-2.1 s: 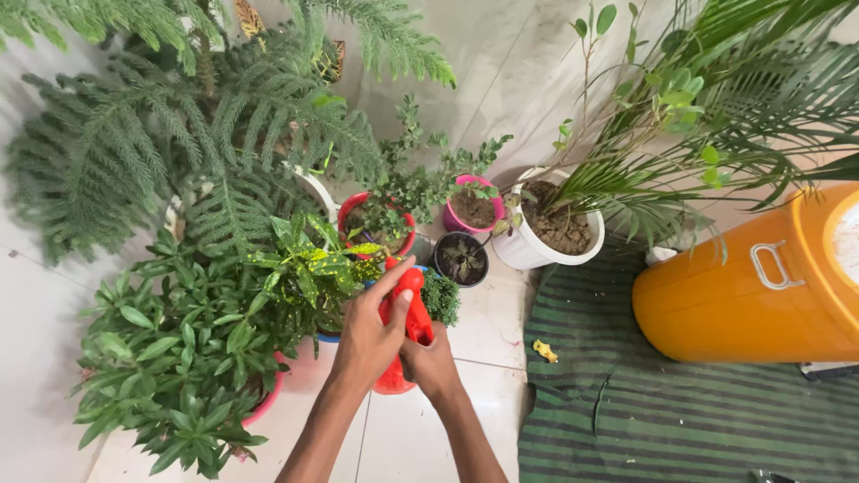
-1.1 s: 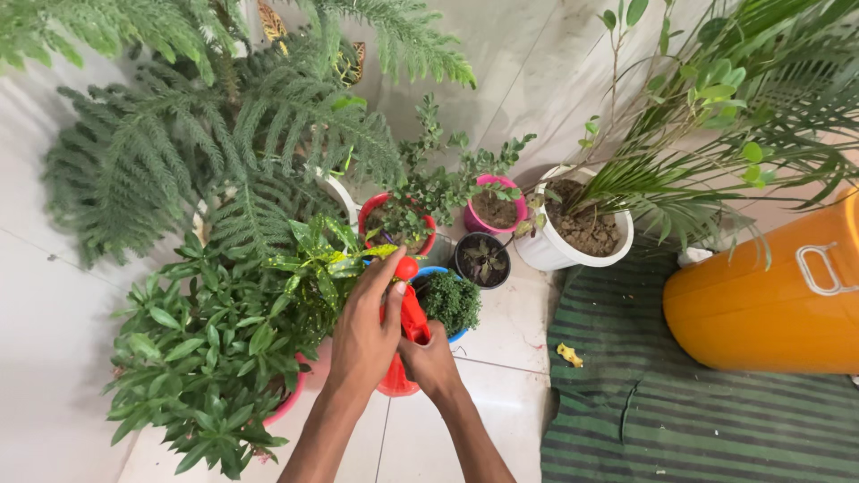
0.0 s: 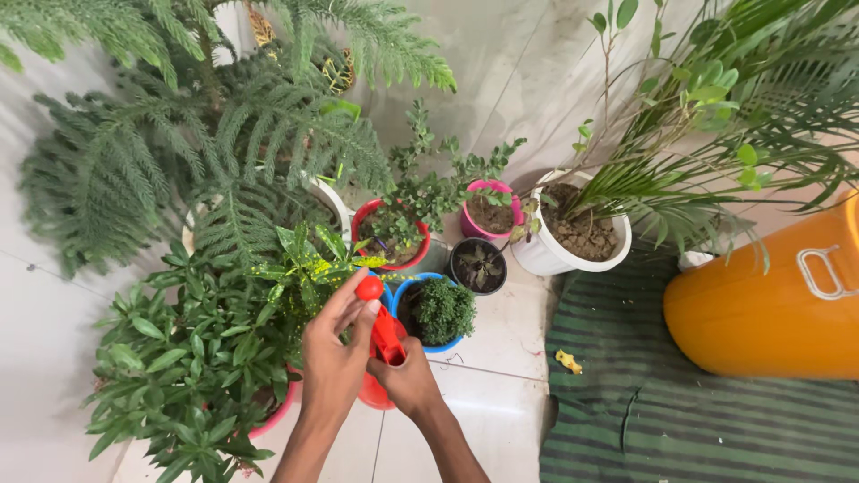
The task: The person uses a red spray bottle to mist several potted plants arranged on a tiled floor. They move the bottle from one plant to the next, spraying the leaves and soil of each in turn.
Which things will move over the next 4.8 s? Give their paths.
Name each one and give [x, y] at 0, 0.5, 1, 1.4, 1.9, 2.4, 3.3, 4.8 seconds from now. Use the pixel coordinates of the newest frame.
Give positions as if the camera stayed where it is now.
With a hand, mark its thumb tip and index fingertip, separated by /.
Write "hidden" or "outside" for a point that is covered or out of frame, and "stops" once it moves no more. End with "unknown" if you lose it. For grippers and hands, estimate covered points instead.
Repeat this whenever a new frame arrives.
left hand: [376, 304]/[364, 271] [371, 298]/[367, 270] [383, 306]/[377, 278] [369, 274]/[361, 242] [390, 310]/[386, 285] [380, 295]/[373, 267] [388, 316]/[385, 290] [370, 295]/[360, 242]
right hand: [370, 365]/[375, 367] [369, 363]/[366, 350] [376, 353]/[379, 356] [388, 368]/[387, 362] [386, 356]/[389, 359] [392, 368]/[391, 350] [391, 359]/[390, 352] [391, 365]/[386, 358]

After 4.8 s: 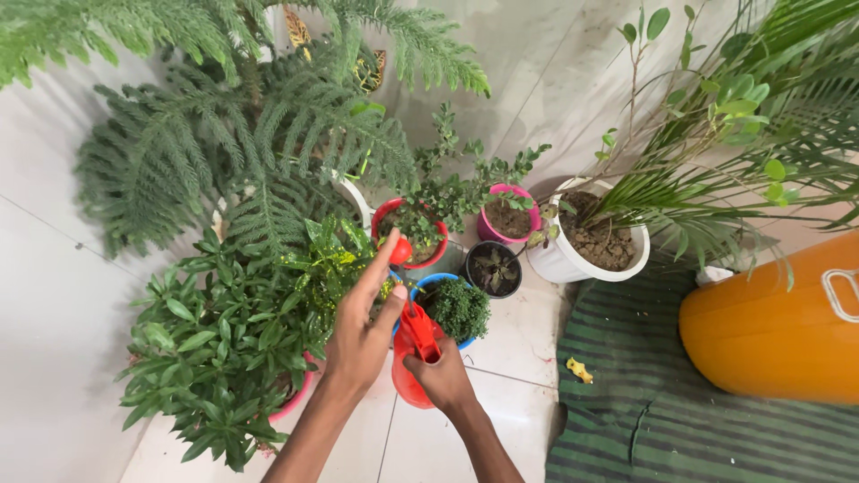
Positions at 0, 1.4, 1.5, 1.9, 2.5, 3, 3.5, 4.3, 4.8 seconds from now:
red spray bottle: [415, 354] [435, 394] [438, 391] [440, 391] [430, 342] [416, 371] [407, 411] [359, 443] [386, 421]
left hand: [401, 288]/[392, 237] [430, 359]/[440, 328] [432, 357]/[441, 328] [435, 357]/[446, 328] [380, 318]/[356, 270] [392, 341]/[392, 317] [368, 372]/[357, 355] [287, 396]/[282, 359] [316, 383]/[309, 354]
right hand: [410, 361]/[405, 354] [463, 321]/[445, 354] [464, 319]/[448, 351] [470, 321]/[449, 352] [472, 306]/[453, 345] [437, 313]/[435, 362] [406, 333]/[419, 380] [327, 373]/[356, 404] [354, 356]/[375, 392]

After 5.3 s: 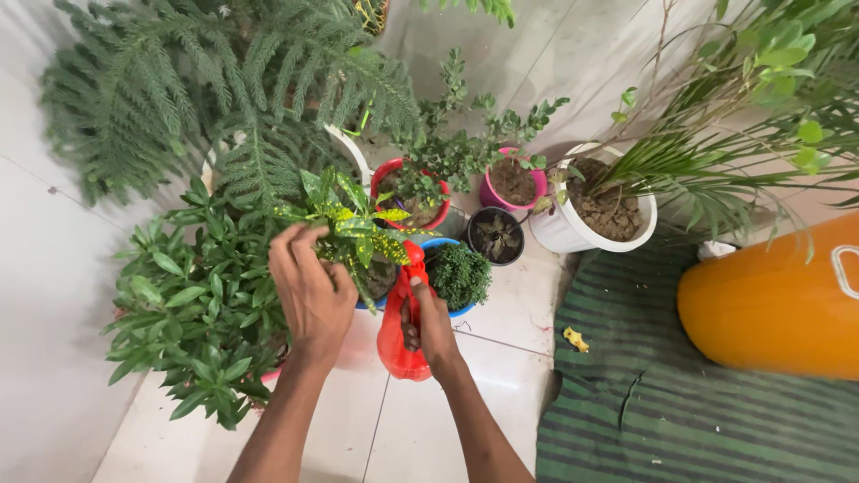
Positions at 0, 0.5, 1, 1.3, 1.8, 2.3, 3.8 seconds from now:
red spray bottle: [405, 323] [419, 324] [389, 323] [379, 316] [380, 314] [383, 310] [423, 325]
left hand: [325, 263]/[319, 229] [386, 284]/[384, 224] [319, 288]/[309, 259] [313, 287]/[322, 250] [321, 292]/[310, 273] [352, 296]/[359, 264] [404, 279]/[374, 209]
right hand: [417, 278]/[411, 319] [438, 276]/[431, 320] [427, 275]/[420, 316] [420, 266]/[406, 317] [413, 265]/[402, 315] [410, 266]/[404, 316] [461, 269]/[437, 300]

